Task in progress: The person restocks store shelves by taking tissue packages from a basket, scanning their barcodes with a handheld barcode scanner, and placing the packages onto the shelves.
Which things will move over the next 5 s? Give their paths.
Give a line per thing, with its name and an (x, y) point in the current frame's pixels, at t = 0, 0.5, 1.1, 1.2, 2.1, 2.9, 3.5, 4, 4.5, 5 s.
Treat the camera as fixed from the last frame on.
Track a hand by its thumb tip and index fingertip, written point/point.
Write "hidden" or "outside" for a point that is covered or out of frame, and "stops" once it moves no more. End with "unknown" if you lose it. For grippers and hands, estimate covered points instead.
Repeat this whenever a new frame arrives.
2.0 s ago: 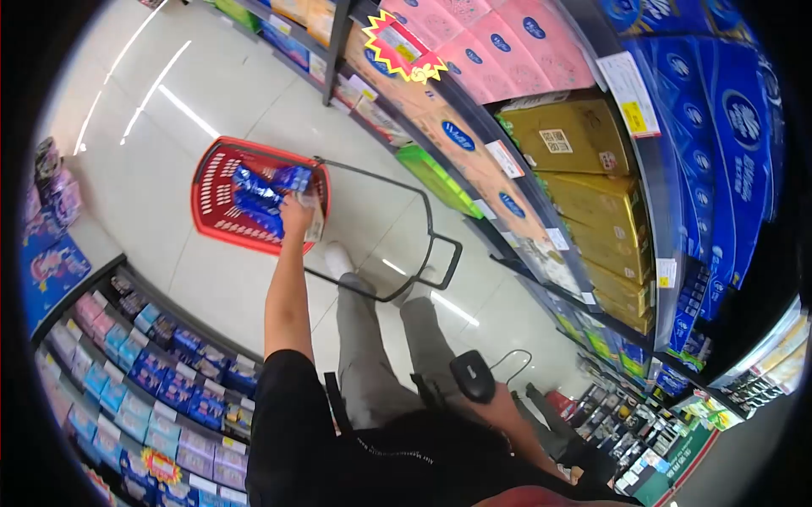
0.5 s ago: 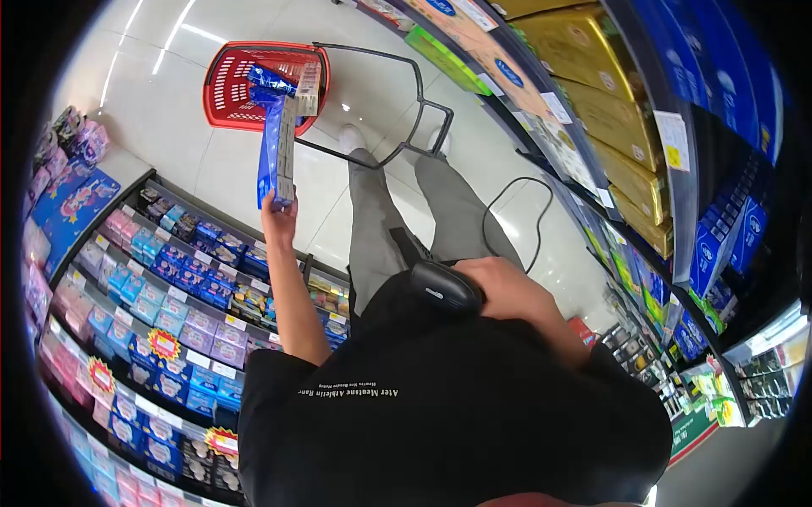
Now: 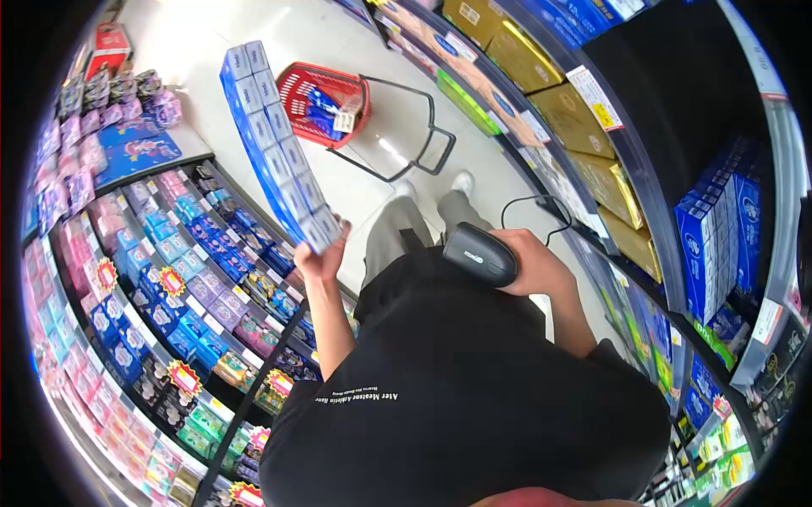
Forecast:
black handheld barcode scanner: (480, 255) (444, 206) (423, 272) (417, 276) (419, 284) (432, 282) (411, 294) (432, 301) (389, 294) (413, 289)
long blue tissue package: (277, 150) (367, 184) (309, 183) (305, 185) (287, 245) (240, 211) (297, 179) (247, 244) (329, 203) (340, 211)
left hand: (303, 245)/(316, 203) (348, 195)/(360, 158) (295, 181)/(310, 162) (292, 186)/(306, 165) (271, 228)/(309, 216) (259, 232)/(235, 189) (305, 213)/(273, 194) (229, 259)/(247, 197) (333, 236)/(308, 185) (344, 242)/(319, 187)
right hand: (492, 278)/(484, 250) (434, 247)/(445, 204) (404, 300)/(417, 274) (399, 303)/(410, 277) (394, 304)/(410, 280) (411, 298)/(412, 283) (391, 310)/(393, 291) (404, 312)/(412, 285) (400, 316)/(401, 296) (414, 312)/(422, 296)

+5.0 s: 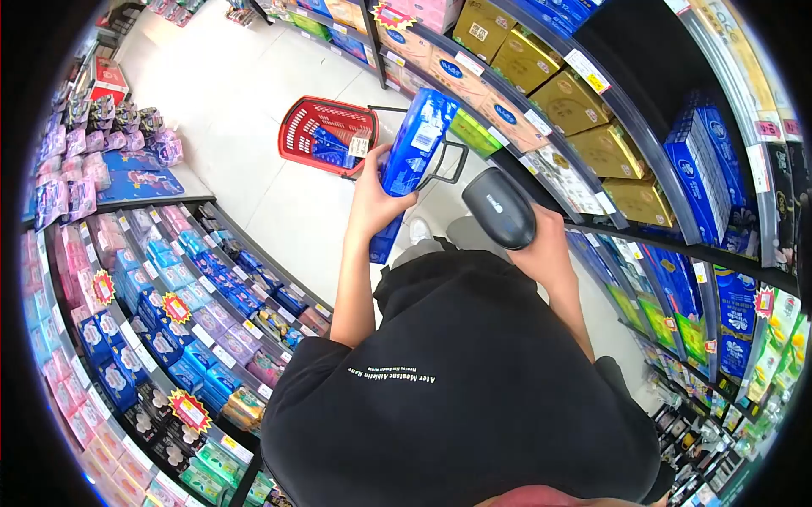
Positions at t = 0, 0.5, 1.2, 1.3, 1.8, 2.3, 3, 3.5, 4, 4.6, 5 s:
black handheld barcode scanner: (500, 208) (530, 208) (650, 254) (661, 263) (709, 259) (707, 253) (705, 239) (702, 231) (708, 221) stops
long blue tissue package: (409, 165) (409, 161) (593, 205) (618, 207) (702, 203) (701, 203) (705, 206) (704, 206) (708, 202) stops
left hand: (413, 195)/(386, 146) (408, 171)/(411, 147) (538, 182)/(544, 144) (573, 173)/(589, 141) (675, 153)/(694, 146) (678, 160)/(696, 152) (673, 165)/(692, 156) (675, 166)/(697, 160) (687, 177)/(700, 156) stops
right hand: (503, 232)/(509, 213) (505, 232)/(516, 212) (629, 262)/(639, 253) (643, 263)/(654, 259) (699, 251)/(714, 256) (698, 246)/(715, 252) (694, 236)/(718, 250) (691, 238)/(717, 251) (700, 233)/(719, 242) (694, 230)/(719, 227) (696, 236)/(716, 227)

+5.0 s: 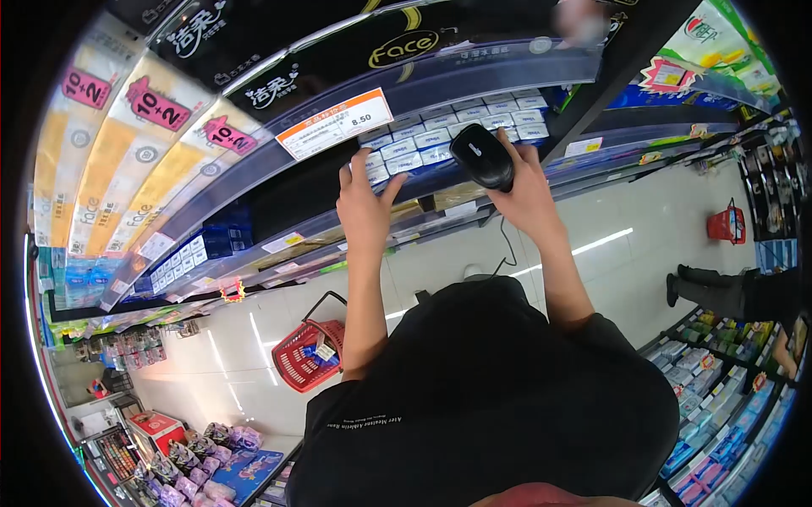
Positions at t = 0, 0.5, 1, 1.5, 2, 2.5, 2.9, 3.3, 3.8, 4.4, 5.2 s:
black handheld barcode scanner: (482, 156) (481, 160) (477, 161) (514, 127) (517, 120) (534, 105) (539, 73) (534, 76) (522, 89) (490, 182) (475, 189)
long blue tissue package: (452, 143) (449, 149) (445, 151) (436, 152) (439, 147) (450, 142) (469, 123) (463, 117) (453, 132) (447, 141) (443, 148)
left hand: (401, 176)/(369, 151) (398, 176)/(366, 153) (395, 180)/(367, 149) (392, 182)/(364, 151) (387, 187)/(344, 149) (393, 182)/(332, 144) (389, 182)/(331, 150) (383, 167)/(317, 141) (345, 144)/(335, 124) (351, 131)/(350, 115) (314, 140)/(327, 128)
right hand: (494, 186)/(504, 133) (492, 185)/(505, 136) (489, 188)/(506, 138) (474, 94)/(485, 65) (485, 80)/(482, 77) (508, 48)/(521, 35) (518, 27)/(514, 15) (504, 29)/(501, 14) (491, 53)/(490, 35) (483, 206)/(489, 183) (478, 211)/(479, 165)

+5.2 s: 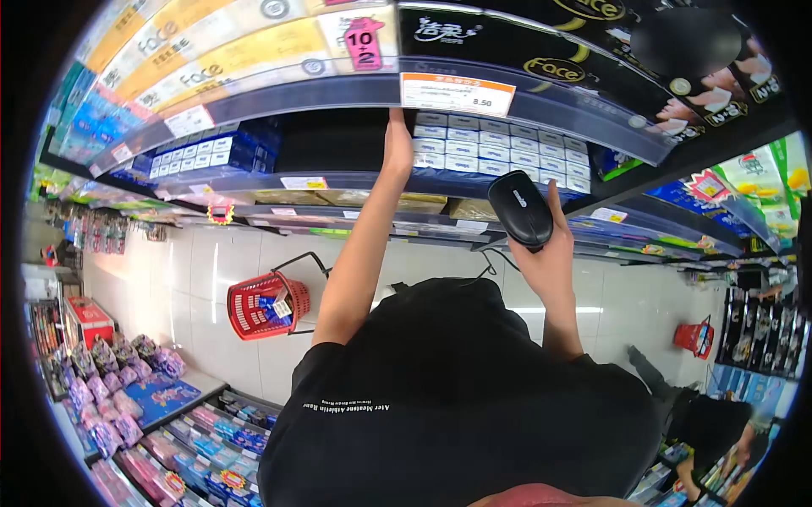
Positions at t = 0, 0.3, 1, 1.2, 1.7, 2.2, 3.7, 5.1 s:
black handheld barcode scanner: (521, 209) (505, 219) (443, 294) (457, 292) (457, 305) (443, 331) (260, 321) (297, 335)
left hand: (390, 101)/(400, 97) (429, 163)/(414, 142) (460, 157)/(449, 131) (491, 144)/(477, 121) (519, 147)/(510, 116) (498, 185)/(509, 174) (289, 357)/(291, 355) (279, 313)/(273, 314)
right hand: (516, 229)/(534, 191) (499, 243)/(505, 211) (457, 306)/(446, 277) (469, 308)/(458, 277) (468, 325)/(465, 296) (454, 352)/(449, 327) (269, 321)/(262, 312) (293, 346)/(299, 336)

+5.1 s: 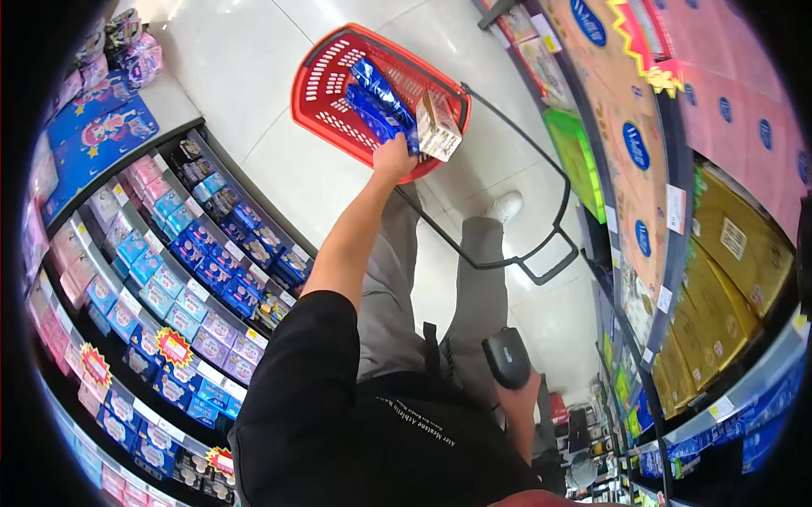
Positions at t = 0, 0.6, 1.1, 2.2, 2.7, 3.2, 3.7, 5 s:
black handheld barcode scanner: (506, 357) (594, 402) (647, 419) (564, 495) (590, 487) (601, 486) (540, 491) (589, 486)
long blue tissue package: (381, 122) (392, 257) outside (507, 467) (545, 441) (532, 440) (500, 468) (501, 479)
left hand: (414, 156)/(399, 144) (385, 310)/(358, 299) outside (497, 497)/(513, 480) (520, 483)/(552, 474) (534, 482)/(559, 449) (524, 504)/(512, 477) outside/(511, 496)
right hand: (493, 376)/(505, 358) (585, 418)/(597, 403) (618, 430)/(626, 425) (540, 495)/(550, 489) (569, 490)/(575, 484) (579, 489)/(596, 479) (511, 495)/(525, 486) (564, 488)/(582, 477)

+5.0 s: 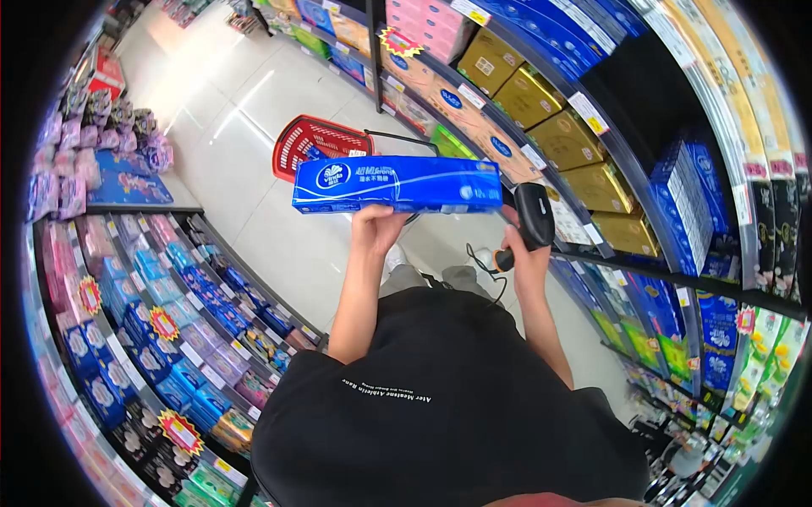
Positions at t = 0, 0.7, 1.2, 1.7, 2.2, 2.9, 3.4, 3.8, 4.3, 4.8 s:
black handheld barcode scanner: (533, 215) (629, 267) (697, 297) (654, 288) (641, 279) (546, 205) (429, 192) (418, 206) (422, 214) (427, 224)
long blue tissue package: (397, 185) (571, 225) (681, 197) hidden hidden hidden hidden hidden hidden hidden
left hand: (390, 210)/(394, 162) (514, 193)/(510, 150) (668, 167)/(673, 135) (688, 167)/(689, 142) (678, 158)/(682, 150) (382, 279)/(383, 280) (333, 196)/(335, 201) (336, 178)/(336, 178) (347, 180)/(348, 174) (336, 181)/(338, 175)
right hand: (508, 229)/(514, 211) (605, 278)/(622, 260) (684, 286)/(693, 283) (645, 296)/(647, 289) (631, 286)/(631, 282) (537, 224)/(535, 221) (416, 208)/(416, 207) (405, 218)/(410, 216) (408, 223)/(411, 220) (410, 233)/(416, 232)

